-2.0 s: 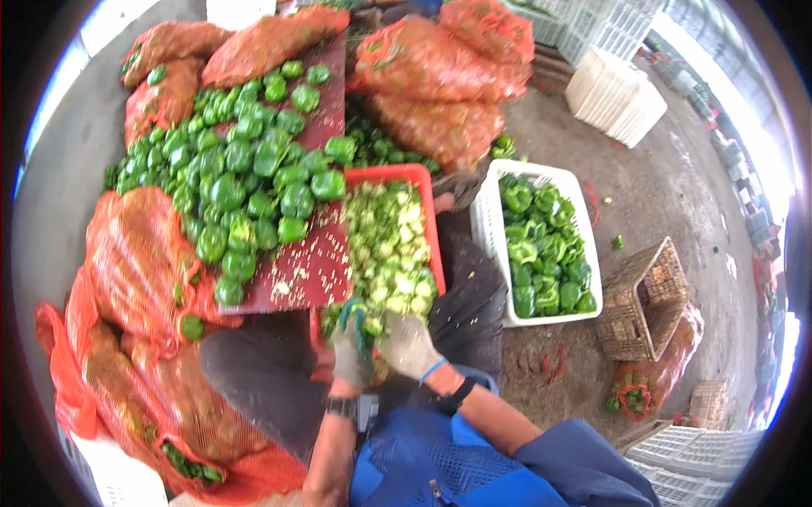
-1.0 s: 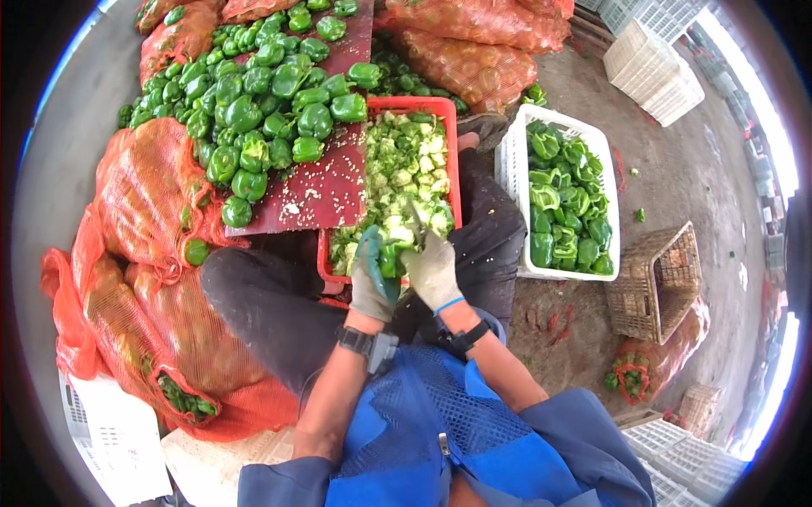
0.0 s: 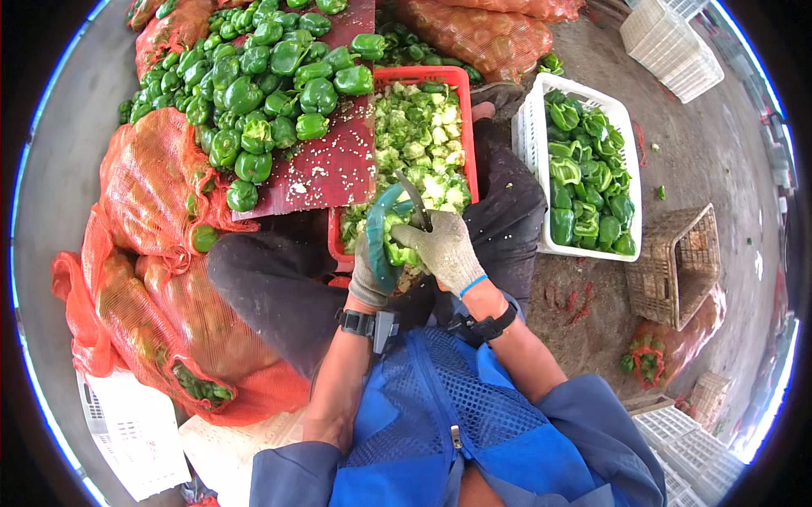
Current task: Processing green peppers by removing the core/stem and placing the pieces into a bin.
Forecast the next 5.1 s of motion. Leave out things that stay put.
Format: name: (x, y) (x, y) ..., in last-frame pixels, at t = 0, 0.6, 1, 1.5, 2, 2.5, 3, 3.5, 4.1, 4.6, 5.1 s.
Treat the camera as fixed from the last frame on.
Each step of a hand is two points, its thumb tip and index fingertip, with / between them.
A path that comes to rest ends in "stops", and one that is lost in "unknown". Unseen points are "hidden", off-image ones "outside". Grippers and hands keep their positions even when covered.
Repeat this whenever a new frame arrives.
curved knife with wooden handle: (420, 212) (426, 223) (419, 223) (446, 213) (424, 225) (450, 229) (440, 235) (449, 207) (440, 224) (487, 218) (448, 237)
green bell pepper: (401, 248) (408, 249) (410, 256) (398, 237) (406, 227) (309, 178) (325, 170) (356, 220) (418, 236) (422, 239) (427, 250)
left hand: (414, 236)/(398, 196) (416, 234)/(414, 201) (395, 220)/(404, 200) (374, 215)/(390, 189) (391, 228)/(401, 209) (336, 178)/(301, 148) (332, 175)/(327, 146) (321, 202)/(354, 181) (424, 228)/(423, 207) (395, 216)/(424, 202) (421, 240)/(430, 216)
right hand: (396, 231)/(412, 232) (417, 232)/(425, 224) (402, 241)/(413, 247) (419, 222)/(417, 222) (412, 238)/(424, 232) (436, 242)/(438, 228) (427, 249)/(426, 235) (430, 226)/(431, 232) (418, 238)/(427, 258) (462, 232)/(454, 233) (431, 246)/(450, 245)

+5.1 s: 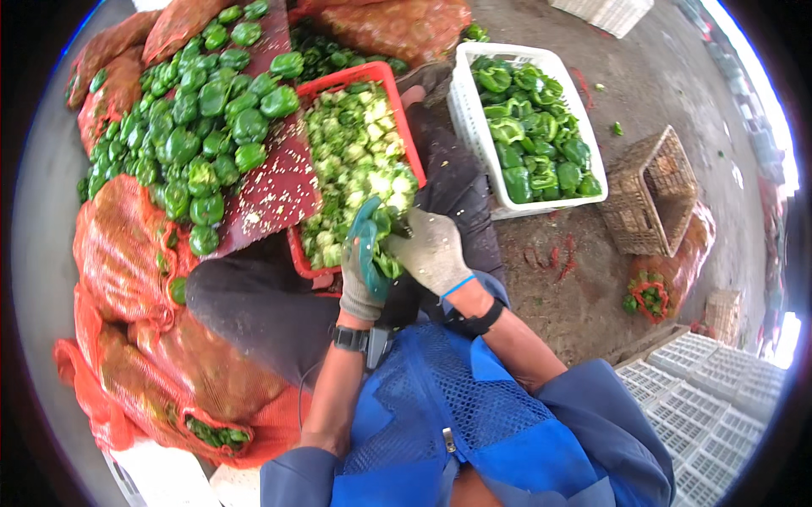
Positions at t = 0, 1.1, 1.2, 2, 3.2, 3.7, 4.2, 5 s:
curved knife with wooden handle: (403, 226) (416, 209) (415, 210) (422, 204) (377, 193) (399, 183) (374, 213) (390, 203)
green bell pepper: (384, 243) (321, 200) (332, 197) hidden hidden hidden hidden hidden
green bell pepper with pale top: (202, 177) (202, 177) (202, 177) (202, 177) (280, 200) (365, 197) (361, 223) (373, 240)
left hand: (375, 234)/(379, 210) (311, 199)/(309, 175) (328, 203)/(324, 174) (310, 162)/(299, 139) (270, 212)/(262, 195) (351, 210)/(347, 189) (360, 227)/(350, 204) (353, 223)/(364, 213)
right hand: (389, 238)/(408, 232) (398, 220)/(400, 225) (399, 219)/(400, 223) (417, 216)/(407, 206) (357, 219)/(366, 205) (377, 212)/(382, 198) (378, 232)/(380, 208) (377, 225)/(384, 227)

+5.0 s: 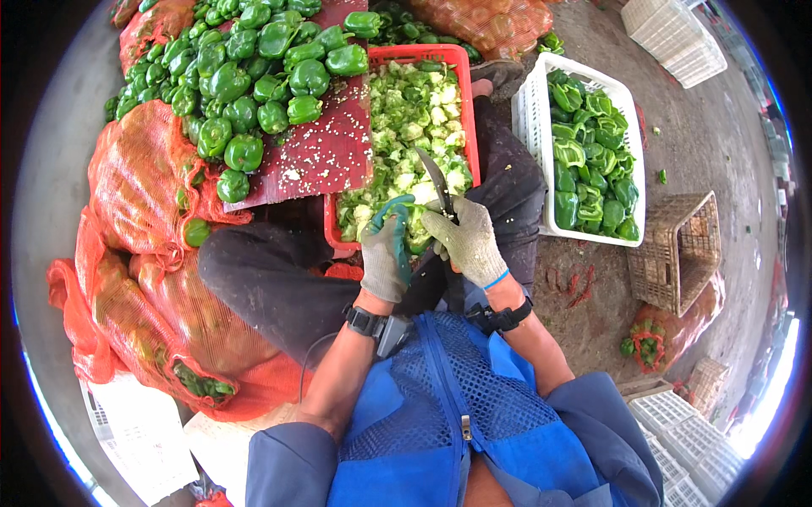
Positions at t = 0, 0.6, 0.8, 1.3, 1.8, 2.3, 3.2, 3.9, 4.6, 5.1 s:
curved knife with wooden handle: (443, 196) (461, 200) (442, 226) (440, 223) (442, 207) (463, 214) (464, 217) (465, 178) (442, 206) (447, 206)
left hand: (399, 207)/(412, 198) (397, 206)/(417, 200) (402, 209)/(410, 203) (414, 218)/(418, 206) (424, 228)/(423, 203) (409, 225)/(418, 199) (425, 245)/(429, 230) (410, 223)/(411, 211) (417, 235)/(421, 204) (423, 234)/(426, 211)
right hand: (425, 216)/(430, 218) (441, 214)/(450, 201) (431, 229)/(437, 212) (430, 231)/(438, 211) (429, 226)/(447, 218) (454, 209)/(442, 223) (449, 213)/(444, 220) (443, 189)/(462, 179) (436, 224)/(442, 223) (431, 223)/(438, 225)

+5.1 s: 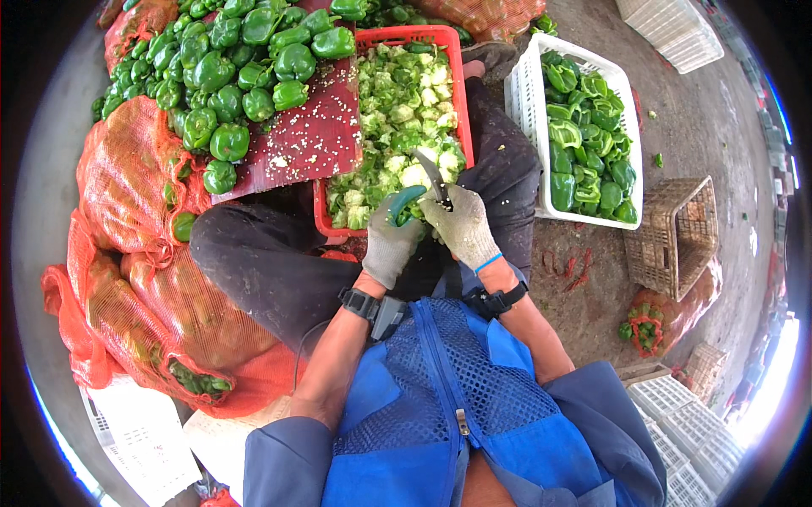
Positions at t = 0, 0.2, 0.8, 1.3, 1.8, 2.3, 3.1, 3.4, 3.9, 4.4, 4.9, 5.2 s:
curved knife with wooden handle: (440, 189) (454, 185) (427, 192) (462, 180) (608, 147) (428, 186) (434, 192) (411, 208) (422, 198) (419, 190) (422, 191) (413, 197)
left hand: (416, 218)/(419, 195) (419, 217)/(424, 195) (401, 212)/(408, 202) (402, 219)/(408, 200) (366, 186)/(398, 177) (379, 194)/(390, 170) (389, 198)/(396, 175) (393, 203)/(403, 180) (391, 201)/(397, 177) (410, 205)/(412, 182) (409, 211)/(414, 188) (416, 221)/(405, 188)
right hand: (424, 206)/(431, 209) (436, 197)/(438, 200) (414, 211)/(430, 207) (453, 198)/(457, 196) (589, 132)/(588, 134) (418, 202)/(436, 198) (419, 206)/(431, 207) (402, 225)/(415, 228) (405, 211)/(418, 209) (411, 206)/(426, 209) (414, 205)/(428, 206) (398, 219)/(403, 227)

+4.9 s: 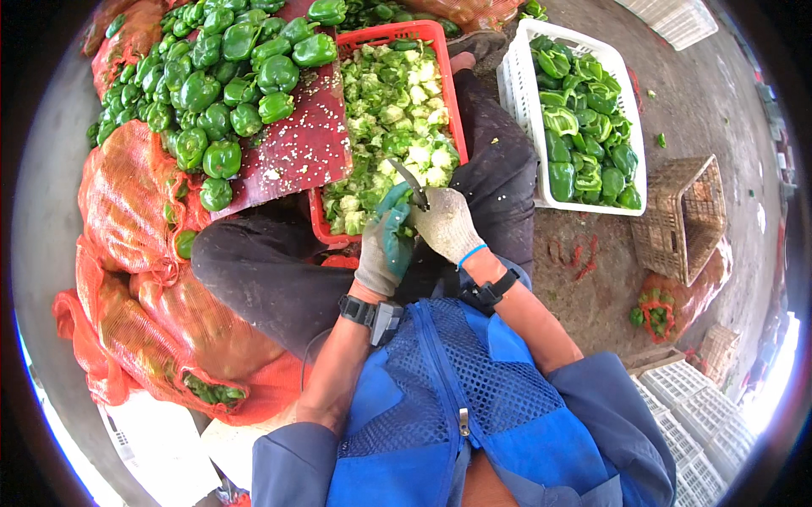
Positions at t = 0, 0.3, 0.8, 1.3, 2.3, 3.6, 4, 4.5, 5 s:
curved knife with wooden handle: (417, 191) (408, 199) (438, 197) (431, 204) (428, 185) (414, 203) (393, 212) (373, 150) (405, 179)
green bell pepper with pale top: (405, 218) (395, 220) (297, 163) (291, 159) (403, 205) (394, 209) (390, 203) (344, 159) (368, 184)
left hand: (404, 213)/(409, 189) (412, 222)/(399, 191) (303, 148)/(281, 121) (300, 157)/(295, 130) (392, 197)/(398, 175) (391, 207)/(390, 182) (388, 208)/(382, 181) (340, 203)/(358, 195) (350, 199)/(361, 174)
right hand: (410, 206)/(424, 205) (394, 222)/(400, 229) (419, 203)/(422, 218) (416, 215)/(407, 204) (415, 200)/(433, 192) (407, 231)/(401, 209) (398, 228)/(394, 213) (352, 158)/(366, 172) (392, 179)/(400, 196)

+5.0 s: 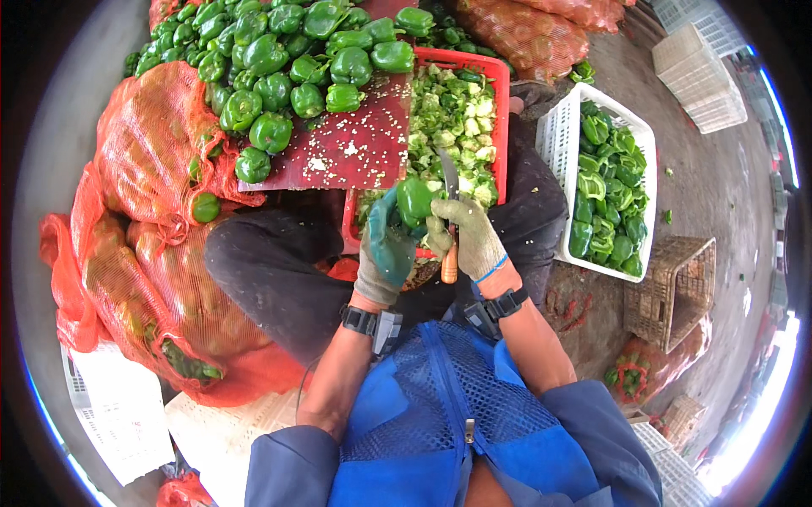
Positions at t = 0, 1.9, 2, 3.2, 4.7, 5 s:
curved knife with wooden handle: (452, 207) (643, 190) (634, 187) (467, 228) (434, 211) (429, 210)
green bell pepper with pale top: (414, 202) (625, 188) (615, 184) hidden hidden hidden
small green bell pepper: (252, 165) (252, 165) (252, 165) (241, 154) (413, 226) (422, 230)
left hand: (393, 211)/(405, 189) (446, 243)/(448, 217) (443, 242)/(445, 216) (257, 159)/(229, 154) (419, 241)/(398, 203) (422, 246)/(416, 206)
right hand: (440, 203)/(443, 221) (630, 172)/(620, 172) (622, 170)/(612, 176) (453, 246)/(457, 247) (416, 224)/(423, 220) (417, 223)/(426, 219)

